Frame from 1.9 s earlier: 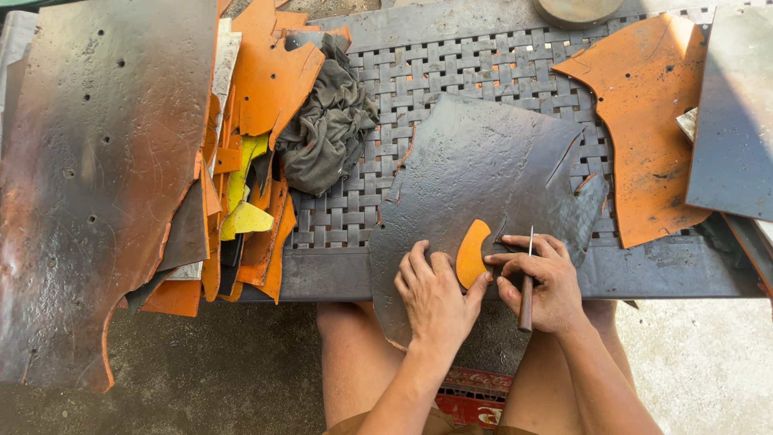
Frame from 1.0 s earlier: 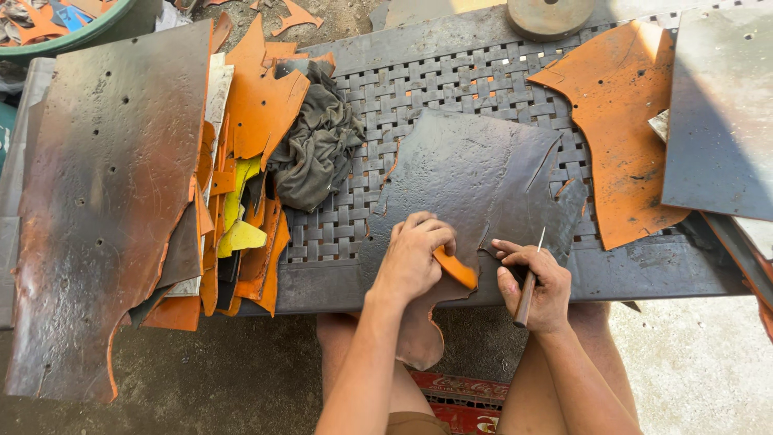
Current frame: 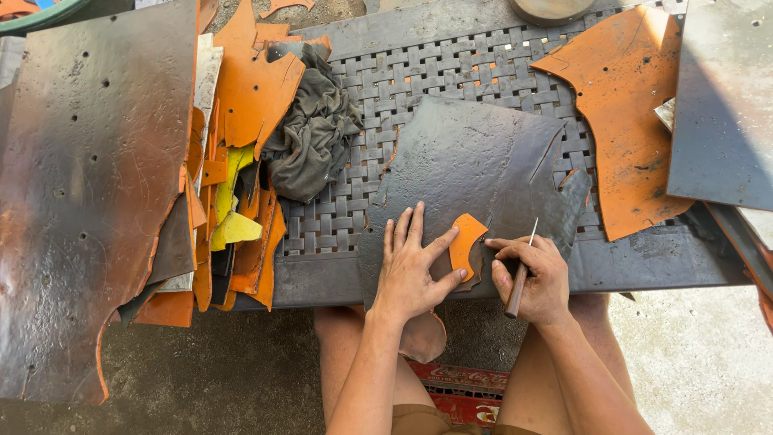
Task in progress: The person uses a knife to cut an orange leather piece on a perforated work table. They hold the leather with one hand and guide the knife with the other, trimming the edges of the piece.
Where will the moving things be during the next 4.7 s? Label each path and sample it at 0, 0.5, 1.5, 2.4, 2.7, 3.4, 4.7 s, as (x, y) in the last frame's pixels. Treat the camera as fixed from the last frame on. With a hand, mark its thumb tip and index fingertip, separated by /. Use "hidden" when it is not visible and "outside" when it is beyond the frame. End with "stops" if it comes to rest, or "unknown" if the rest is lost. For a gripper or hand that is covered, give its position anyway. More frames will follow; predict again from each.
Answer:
wooden-handled thin knife: (522, 273) (513, 272) (507, 269) stops
left hand: (464, 275)/(457, 229) (465, 279)/(452, 231) (459, 275)/(447, 241) (463, 274)/(443, 236) (461, 271)/(444, 236) (454, 262)/(445, 234) (451, 259)/(444, 234)
right hand: (497, 265)/(500, 260) (487, 269)/(493, 257) (485, 265)/(488, 251) stops

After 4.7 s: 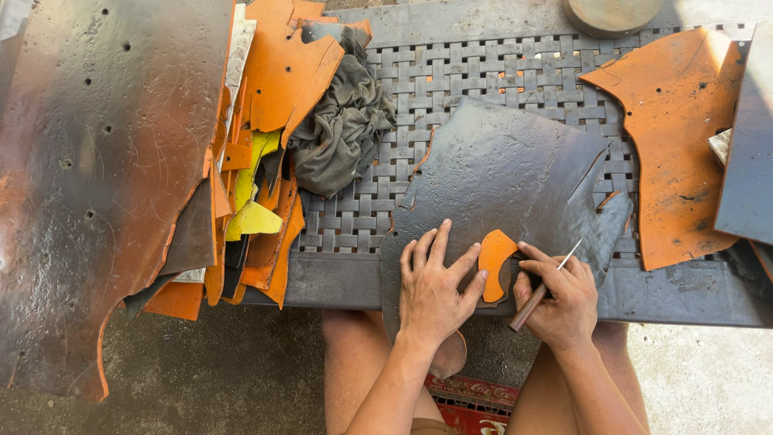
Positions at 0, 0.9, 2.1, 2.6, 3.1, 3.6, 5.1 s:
left hand: (482, 275)/(477, 248) (492, 289)/(487, 253) (493, 292)/(487, 258) (494, 294)/(487, 262) (491, 292)/(484, 257) stops
right hand: (523, 281)/(526, 267) (523, 278)/(526, 267) (524, 279)/(527, 268) (524, 279)/(527, 270) (526, 280)/(530, 268) (519, 278)/(525, 257) (513, 281)/(511, 250)

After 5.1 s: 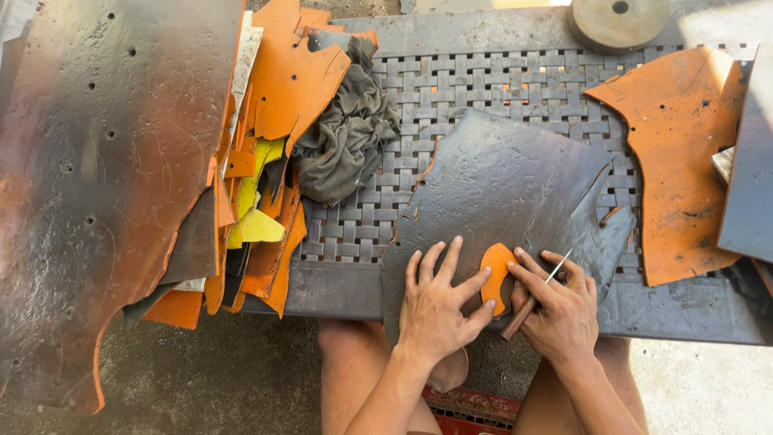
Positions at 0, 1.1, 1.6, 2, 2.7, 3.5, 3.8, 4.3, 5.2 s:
wooden-handled thin knife: (534, 297) (539, 302) (550, 301) (545, 299) stops
left hand: (491, 306)/(488, 272) (486, 323)/(479, 260) stops
right hand: (515, 297)/(513, 266) (522, 294)/(517, 271) (529, 288)/(532, 275) (526, 290)/(525, 270) stops

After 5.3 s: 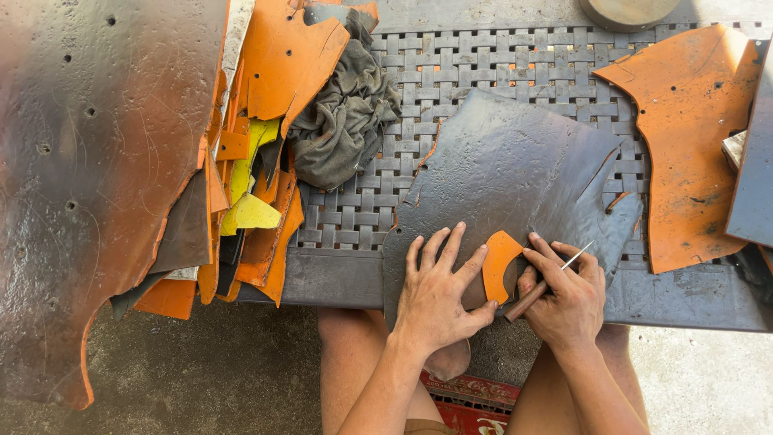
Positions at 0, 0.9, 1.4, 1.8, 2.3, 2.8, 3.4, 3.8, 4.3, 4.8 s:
small curved orange template piece: (498, 265) (497, 264) (497, 263) (499, 264) (499, 264) (498, 264) (500, 257) (503, 268) (588, 276) (537, 295)
dark grey irregular leather sheet: (512, 196) (512, 196) (512, 196) (512, 196) (512, 196) (512, 196) (512, 196) (516, 211) (527, 188) (539, 169)
wooden-handled thin knife: (546, 284) (545, 284) (545, 283) (547, 282) (549, 282) (547, 283) (527, 280) (520, 284) (657, 280) (587, 337)
left hand: (491, 309)/(484, 250) (489, 307)/(484, 252) (492, 307)/(484, 250) (493, 307)/(485, 251) (493, 308)/(484, 252) (494, 308)/(484, 252) (501, 308)/(484, 245) (407, 346)/(381, 304) (492, 349)/(472, 365) (521, 329)/(503, 286)
right hand: (526, 275)/(528, 254) (525, 273)/(528, 253) (526, 275)/(529, 252) (529, 275)/(532, 250) (531, 270)/(534, 250) (530, 275)/(532, 251) (499, 272)/(519, 253) (477, 292)/(520, 267) (612, 254)/(647, 270) (556, 324)/(586, 342)

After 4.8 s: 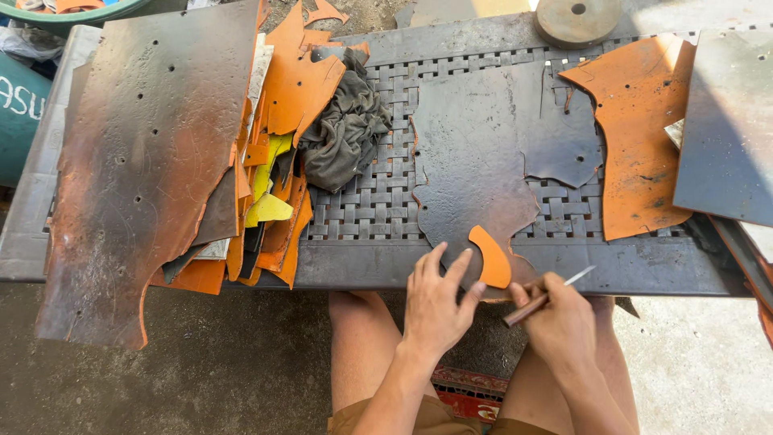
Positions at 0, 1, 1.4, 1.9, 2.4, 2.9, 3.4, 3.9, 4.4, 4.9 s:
small curved orange template piece: (493, 256) (444, 257) (409, 268) (408, 271) (389, 277) (382, 267) (391, 261) (399, 261) stops
dark grey irregular leather sheet: (493, 160) (476, 159) (459, 162) stops
wooden-handled thin knife: (545, 298) (498, 296) (490, 269) (441, 294) (434, 279) (422, 284) (437, 286) (432, 281) stops
left hand: (480, 284)/(466, 252) (449, 287)/(437, 251) (417, 292)/(401, 269) (387, 282)/(375, 257) (396, 283)/(387, 257) (389, 272)/(356, 248) (388, 278)/(364, 251) (402, 281)/(400, 252) (398, 277)/(401, 249) (396, 276)/(400, 250)
right hand: (519, 291)/(544, 303) (470, 308)/(493, 294) (459, 274)/(484, 271) (411, 309)/(433, 277) (407, 283)/(431, 278) (404, 293)/(416, 279) (410, 272)/(427, 279) (408, 301)/(408, 266) stops

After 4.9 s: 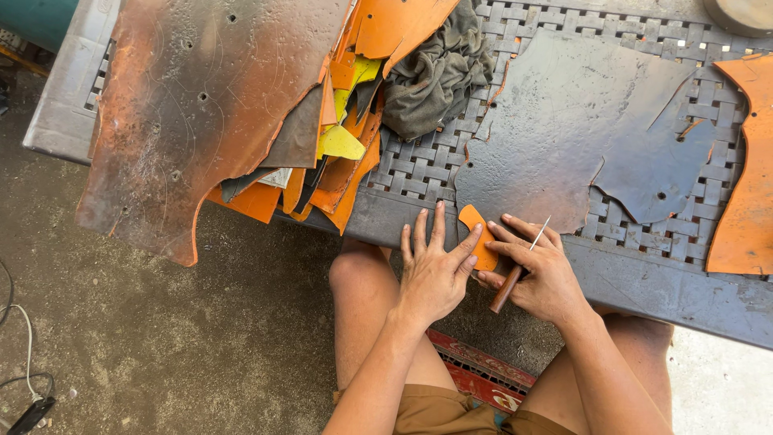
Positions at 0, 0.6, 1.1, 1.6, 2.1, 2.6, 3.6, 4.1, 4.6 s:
wooden-handled thin knife: (517, 269) (518, 268) (518, 270) (544, 265) (734, 288) (536, 196) (526, 215) (530, 307) (535, 305)
left hand: (473, 256)/(483, 227) (470, 254)/(480, 230) (477, 262)/(480, 229) (478, 262)/(481, 228) (479, 264)/(479, 232) (481, 268)/(476, 232) (480, 268)/(474, 248) (478, 266)/(474, 233) (492, 243)/(491, 244)
right hand: (480, 282)/(489, 244) (486, 279)/(491, 249) (486, 278)/(493, 248) (506, 268)/(514, 242) (722, 245)/(671, 238) (505, 185)/(494, 201) (494, 202)/(491, 209) (513, 279)/(519, 288) (503, 280)/(502, 288)

